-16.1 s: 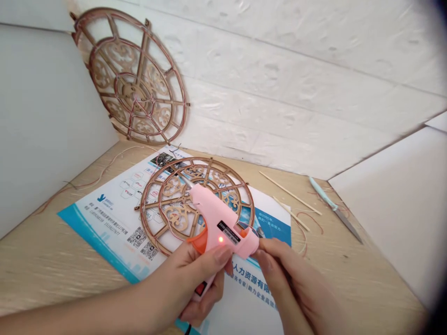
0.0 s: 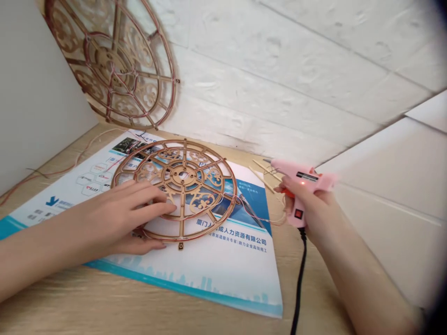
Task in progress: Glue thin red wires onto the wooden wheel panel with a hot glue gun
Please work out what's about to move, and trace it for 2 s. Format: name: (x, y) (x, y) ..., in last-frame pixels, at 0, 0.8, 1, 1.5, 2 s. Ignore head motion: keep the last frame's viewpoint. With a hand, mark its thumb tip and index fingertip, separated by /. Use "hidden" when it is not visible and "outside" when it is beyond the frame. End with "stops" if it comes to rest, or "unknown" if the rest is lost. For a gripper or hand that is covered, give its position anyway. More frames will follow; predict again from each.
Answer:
pink hot glue gun: (302, 184) (270, 186) (266, 186) (276, 181) (285, 180)
left hand: (154, 222)/(175, 212) (161, 233)/(170, 221) (160, 233)/(172, 221) stops
right hand: (281, 176)/(280, 188) (255, 197)/(261, 195) (256, 194)/(263, 195) (260, 191)/(259, 181) (268, 179)/(268, 181)

